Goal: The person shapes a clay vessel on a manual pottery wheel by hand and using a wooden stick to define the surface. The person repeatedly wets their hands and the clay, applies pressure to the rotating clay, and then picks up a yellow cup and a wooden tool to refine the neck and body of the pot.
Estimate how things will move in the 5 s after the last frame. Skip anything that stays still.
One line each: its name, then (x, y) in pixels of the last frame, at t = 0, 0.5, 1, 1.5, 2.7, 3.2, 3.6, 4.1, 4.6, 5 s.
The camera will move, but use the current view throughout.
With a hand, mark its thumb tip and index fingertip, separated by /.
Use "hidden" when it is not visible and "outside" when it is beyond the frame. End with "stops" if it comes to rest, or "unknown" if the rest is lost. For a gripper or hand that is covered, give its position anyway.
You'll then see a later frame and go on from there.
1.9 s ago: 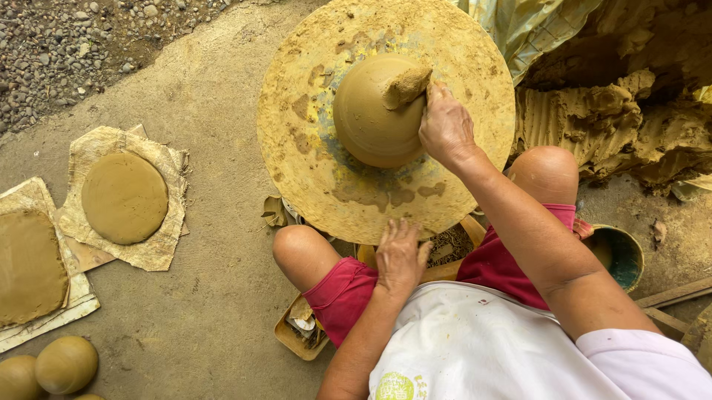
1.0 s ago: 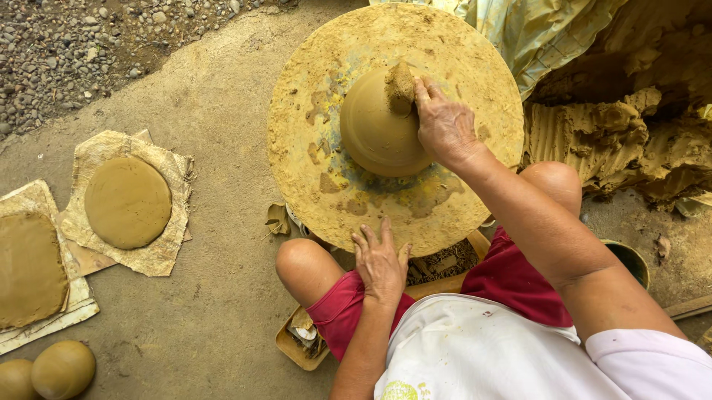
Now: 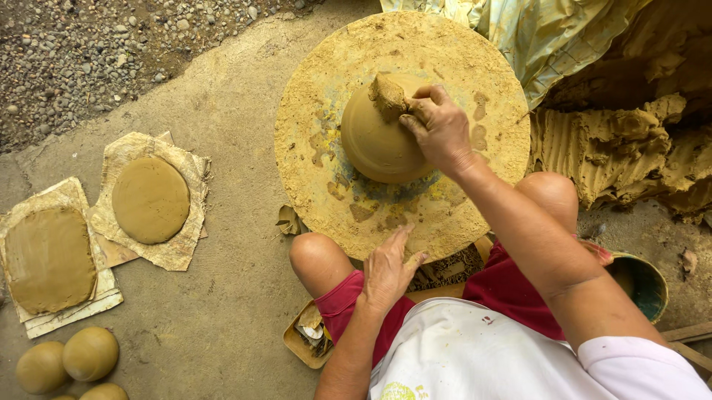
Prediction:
round clay-covered pottery wheel: (402, 137) (407, 122) (410, 125) (406, 131) (406, 131) (406, 131) (406, 131) (406, 131) (406, 131) (403, 126)
domed clay vessel with a raised knob: (393, 129) (403, 119) (403, 119) (403, 119) (396, 127) (396, 132) (398, 143) (411, 113) stops
left hand: (426, 255)/(408, 222) (422, 244)/(404, 213) (399, 231)/(385, 201) (402, 111)/(386, 75) (374, 102)/(367, 89) (374, 91)/(370, 80) (376, 94)/(371, 82) (395, 31)/outside (433, 215)/(434, 186) (428, 274)/(432, 226)
right hand: (403, 119)/(408, 111) (388, 152)/(403, 152) outside (521, 84)/(512, 70) (401, 101)/(394, 85) (397, 90)/(393, 80) (393, 89)/(397, 82) (413, 26)/(391, 19) (707, 61)/(682, 52) outside

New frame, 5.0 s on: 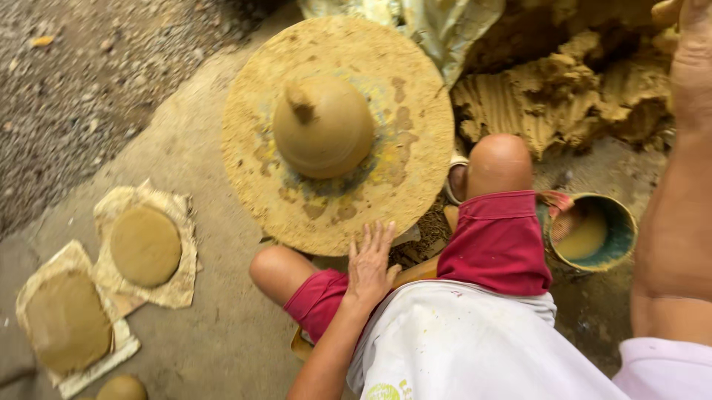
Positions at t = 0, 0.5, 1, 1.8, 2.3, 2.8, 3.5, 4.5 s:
domed clay vessel with a raised knob: (323, 127) (321, 140) (319, 146) (314, 141) (318, 139) (303, 147) (311, 145) (303, 138)
left hand: (399, 268)/(388, 222) (432, 247)/(426, 209) (400, 265)/(374, 231) (357, 232)/(322, 216) (341, 207)/(310, 198) (343, 209)/(312, 197) (255, 153)/(238, 106) (294, 135)/(270, 83)
right hand: (663, 39)/(654, 30) (622, 56)/(624, 42) (606, 62)/(613, 45) (390, 159)/(380, 140) (321, 163)/(318, 114) (319, 161)/(314, 111) (350, 107)/(340, 61) (309, 126)/(299, 78)

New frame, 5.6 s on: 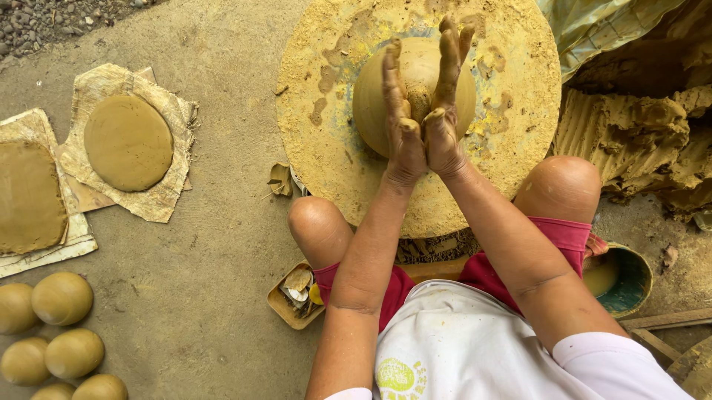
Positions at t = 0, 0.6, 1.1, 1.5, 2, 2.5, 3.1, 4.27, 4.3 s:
round clay-covered pottery wheel: (418, 103) (408, 90) (407, 92) (405, 89) (405, 88) (411, 84) (408, 89) (401, 91) (401, 92)
domed clay vessel with a raised knob: (414, 99) (403, 93) (402, 96) (399, 93) (399, 89) (411, 89) (408, 88) (401, 86) (401, 86)
left hand: (395, 113)/(387, 49) (319, 145)/(316, 127) (330, 166)/(315, 132) (332, 170)/(316, 136) (342, 169)/(319, 139) (361, 180)/(336, 150) (343, 141)/(302, 128) (355, 158)/(316, 149) (355, 159)/(316, 149)
right hand: (421, 101)/(422, 59) (432, 107)/(422, 83) (429, 137)/(422, 111) (422, 164)/(419, 156) (430, 167)/(414, 136) (406, 153)/(443, 106) (409, 141)/(457, 102) (469, 115)/(449, 71) (469, 116)/(446, 72)

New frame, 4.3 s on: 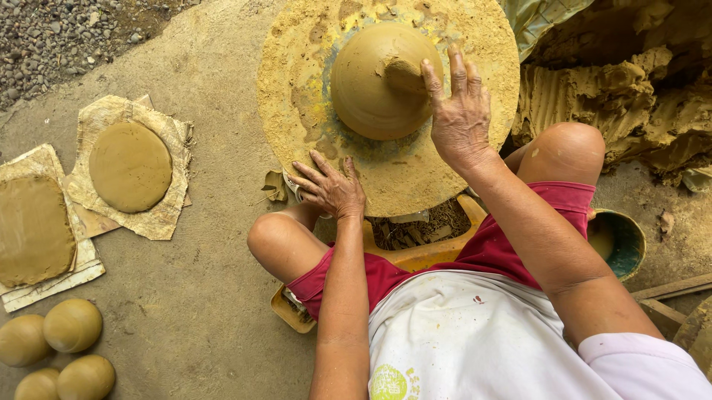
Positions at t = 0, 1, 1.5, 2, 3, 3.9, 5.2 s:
left hand: (349, 157)/(309, 151) (360, 158)/(323, 146) (365, 160)/(330, 147) (324, 146)/(292, 136) (332, 147)/(300, 138) (335, 151)/(302, 141) (331, 151)/(296, 143)
right hand: (454, 104)/(427, 61) (433, 109)/(434, 62) (463, 111)/(468, 87) (448, 98)/(418, 56) (430, 101)/(421, 64) (538, 95)/(540, 94) (532, 22)/(546, 9)

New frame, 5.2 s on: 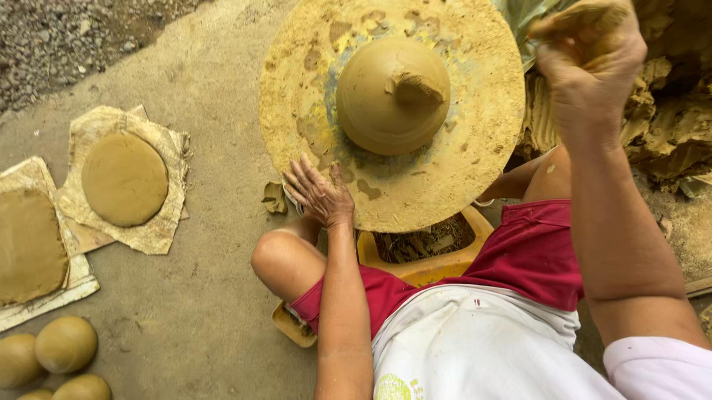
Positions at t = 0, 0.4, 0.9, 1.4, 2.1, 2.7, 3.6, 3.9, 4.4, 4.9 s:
left hand: (334, 164)/(299, 156) (318, 139)/(291, 128) (319, 142)/(296, 130) (320, 145)/(298, 131) (326, 148)/(302, 138) (328, 150)/(304, 139) (328, 152)/(304, 140) (326, 150)/(301, 139) stops
right hand: (533, 42)/(546, 30) (493, 105)/(488, 95) (447, 86)/(420, 61) (459, 98)/(438, 75) (451, 97)/(426, 64) (444, 96)/(441, 71) (426, 124)/(454, 87) (457, 87)/(462, 90) (500, 64)/(487, 47) (445, 80)/(424, 65)

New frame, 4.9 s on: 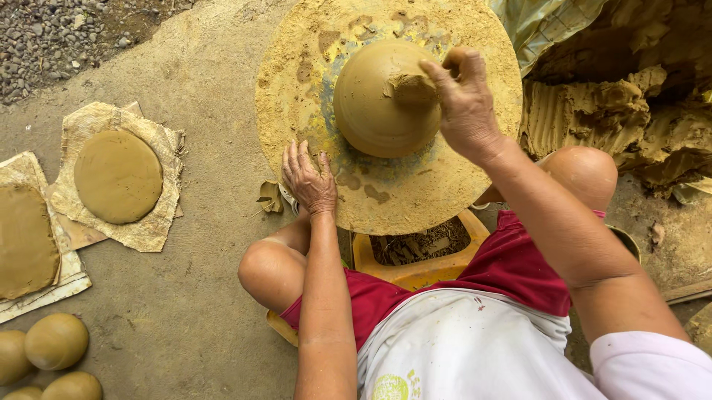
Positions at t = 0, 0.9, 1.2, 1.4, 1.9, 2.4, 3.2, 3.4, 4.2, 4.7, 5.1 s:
round clay-covered pottery wheel: (388, 107) (384, 108) (385, 109) (388, 111) (388, 116) (390, 118) (393, 128) stops
domed clay vessel with a raised knob: (389, 99) (386, 99) (387, 99) (390, 100) (390, 104) (390, 108) (398, 125) (398, 125) (398, 125) (385, 129) (389, 118)
left hand: (322, 153)/(303, 142) (340, 170)/(308, 162) (359, 179)/(329, 171) (382, 192)/(352, 179) (339, 178)/(316, 166) (376, 194)/(350, 184) (385, 200)/(370, 169) (400, 140)/(368, 90) (296, 102)/(291, 83) (358, 107)/(331, 65) (359, 100)/(335, 54)
right hand: (447, 86)/(425, 71) (454, 106)/(432, 71) (455, 96)/(441, 63) (462, 95)/(449, 59) (450, 72)/(436, 58) (450, 50)/(442, 44) (603, 125)/(608, 100) (518, 128)/(516, 107) (389, 43)/(361, 62) (412, 45)/(384, 67) (413, 51)/(393, 55)

